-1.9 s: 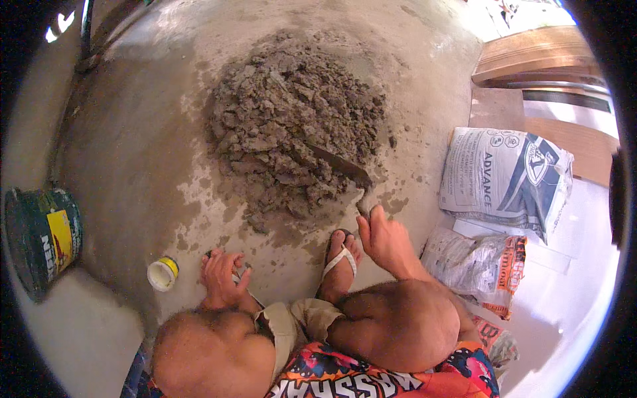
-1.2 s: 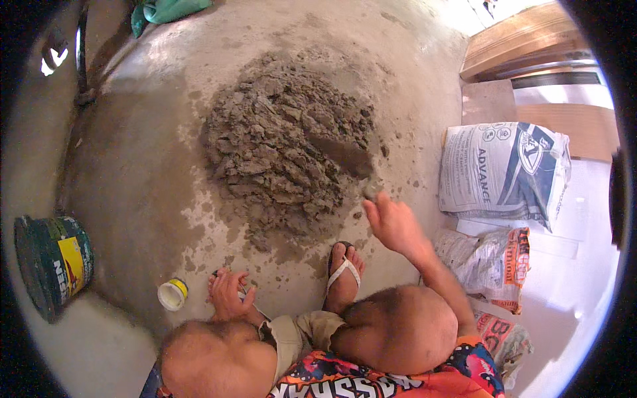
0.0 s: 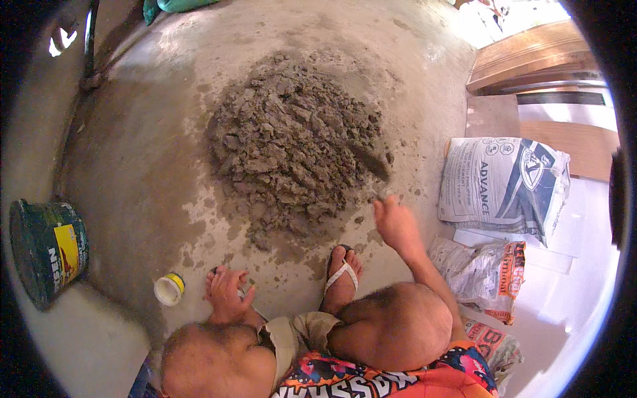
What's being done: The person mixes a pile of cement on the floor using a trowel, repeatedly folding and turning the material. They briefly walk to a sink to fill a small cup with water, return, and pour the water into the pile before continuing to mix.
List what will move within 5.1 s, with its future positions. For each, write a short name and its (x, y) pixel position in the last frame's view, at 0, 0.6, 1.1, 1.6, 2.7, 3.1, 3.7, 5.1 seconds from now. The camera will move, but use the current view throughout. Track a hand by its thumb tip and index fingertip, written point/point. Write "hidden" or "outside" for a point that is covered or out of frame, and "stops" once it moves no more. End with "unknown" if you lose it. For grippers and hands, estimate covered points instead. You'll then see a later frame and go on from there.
metal masonry trowel: (376, 167) (339, 148) (339, 214) (317, 204) (315, 217) (333, 188) (327, 178) (283, 165)
right hand: (371, 202)/(384, 209) (350, 189)/(364, 190) (341, 247)/(353, 243) (329, 231)/(341, 226) (324, 224)/(340, 228) (359, 196)/(357, 220) (348, 206)/(352, 212) (293, 192)/(308, 202)

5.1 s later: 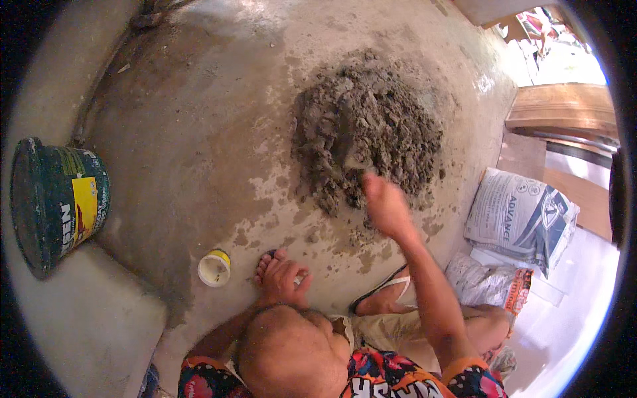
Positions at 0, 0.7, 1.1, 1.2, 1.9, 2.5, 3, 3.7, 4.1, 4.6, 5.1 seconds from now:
metal masonry trowel: (356, 159) (324, 176) (317, 210) (299, 203) (324, 190) (328, 209) (341, 233) (333, 229) (323, 235) (329, 223) (356, 176)
right hand: (367, 187)/(371, 198) (341, 202)/(349, 214) (339, 234)/(351, 242) (320, 220)/(334, 226) (341, 217)/(349, 227) (347, 238)/(356, 243) (357, 253)/(365, 255) (351, 252)/(362, 253) (343, 251)/(356, 255) (350, 247)/(362, 249) (361, 195)/(370, 206)

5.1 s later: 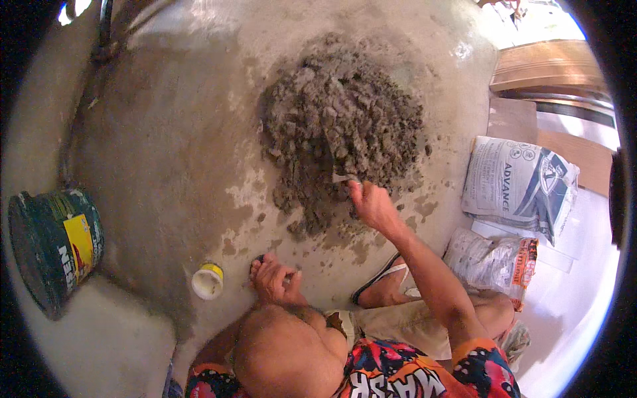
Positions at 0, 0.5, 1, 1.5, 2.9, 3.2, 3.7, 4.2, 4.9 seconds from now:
metal masonry trowel: (337, 169) (340, 127) (338, 116) (303, 137) (398, 167) (402, 229) (367, 175) (417, 132) (390, 198)
right hand: (344, 189)/(357, 198) (359, 139)/(370, 174) (345, 142)/(350, 163) (311, 160)/(317, 174) (429, 199)/(427, 211) (419, 247)/(417, 263) (381, 185)/(379, 210) (404, 180)/(413, 173) (387, 232)/(389, 233)

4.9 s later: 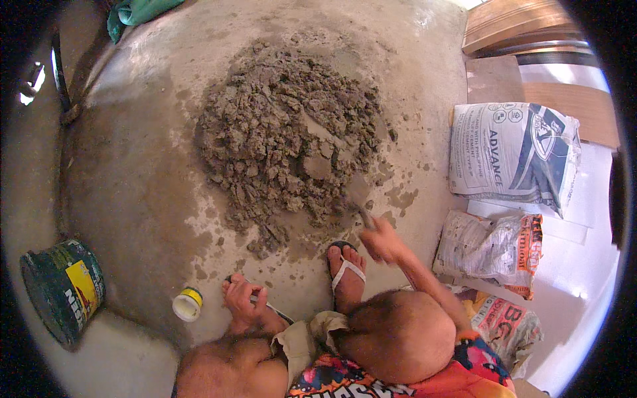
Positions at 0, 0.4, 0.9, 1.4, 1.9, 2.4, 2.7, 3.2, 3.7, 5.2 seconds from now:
metal masonry trowel: (358, 195) (369, 144) (340, 165) (328, 154) (315, 157) (334, 139) (407, 151) (346, 144) (407, 87) (370, 116)
right hand: (360, 234)/(363, 233) (364, 195)/(366, 189) (349, 204)/(356, 190) (338, 198)/(349, 197) (332, 197)/(343, 201) (332, 168)/(344, 176) (418, 189)/(415, 203) (354, 143)/(356, 166) (391, 142)/(400, 133) (371, 178)/(381, 166)

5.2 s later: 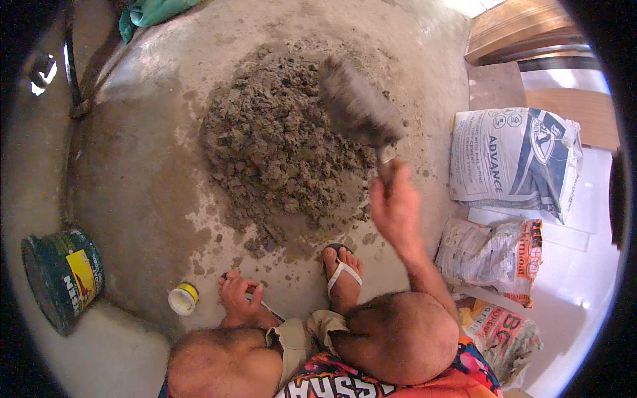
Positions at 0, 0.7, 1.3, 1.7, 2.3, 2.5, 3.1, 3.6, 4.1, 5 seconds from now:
metal masonry trowel: (374, 124) (334, 169) (362, 174) (448, 194) (398, 181) (406, 197) (401, 160) (393, 123) (430, 187) (356, 128)
left hand: (261, 288)/(254, 287) (262, 286)/(255, 286) (264, 286)/(257, 287) (263, 286)/(257, 286) (262, 284)/(256, 284) (262, 286)/(255, 286) (271, 275)/(267, 272) (261, 283)/(254, 284) (257, 286)/(250, 286) (217, 308)/(197, 303)
right hand: (372, 184)/(383, 172) (333, 193)/(337, 211) (353, 185)/(351, 201) (395, 200)/(383, 216) (389, 217)/(382, 234) (407, 235)/(402, 244) (357, 168)/(360, 181) (382, 174)/(396, 161) (417, 222)/(423, 224) (371, 165)/(385, 157)

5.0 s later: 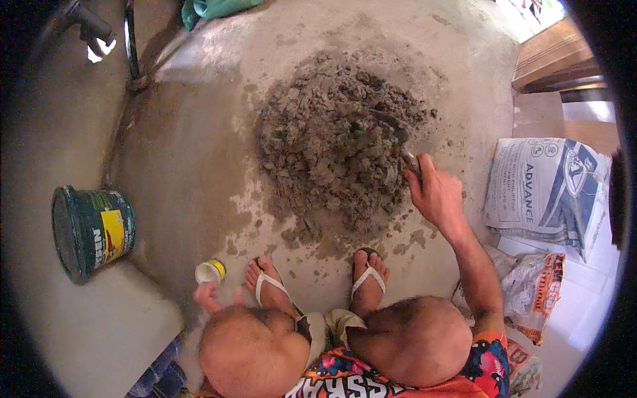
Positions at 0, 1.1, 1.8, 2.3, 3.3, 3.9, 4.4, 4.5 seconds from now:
metal masonry trowel: (398, 137) (357, 227) (319, 200) (351, 178) (344, 181) (402, 179) (405, 177) (405, 164)
small white cup with yellow label: (210, 273) (213, 273) (214, 271) (216, 265) (226, 247) (221, 240) (235, 227) (228, 232)
left hand: (239, 291)/(221, 283) (229, 280)/(199, 276) (225, 274)/(200, 273) (227, 272)/(199, 265) (235, 257)/(208, 246) (231, 251)/(202, 236) (243, 241)/(212, 221) (239, 246)/(207, 227)
right hand: (409, 174)/(423, 168) (387, 262)/(388, 255) (321, 215)/(339, 224) (382, 196)/(369, 216) (368, 193)/(357, 216) (417, 201)/(400, 220) (417, 195)/(403, 210) (424, 181)/(406, 200)

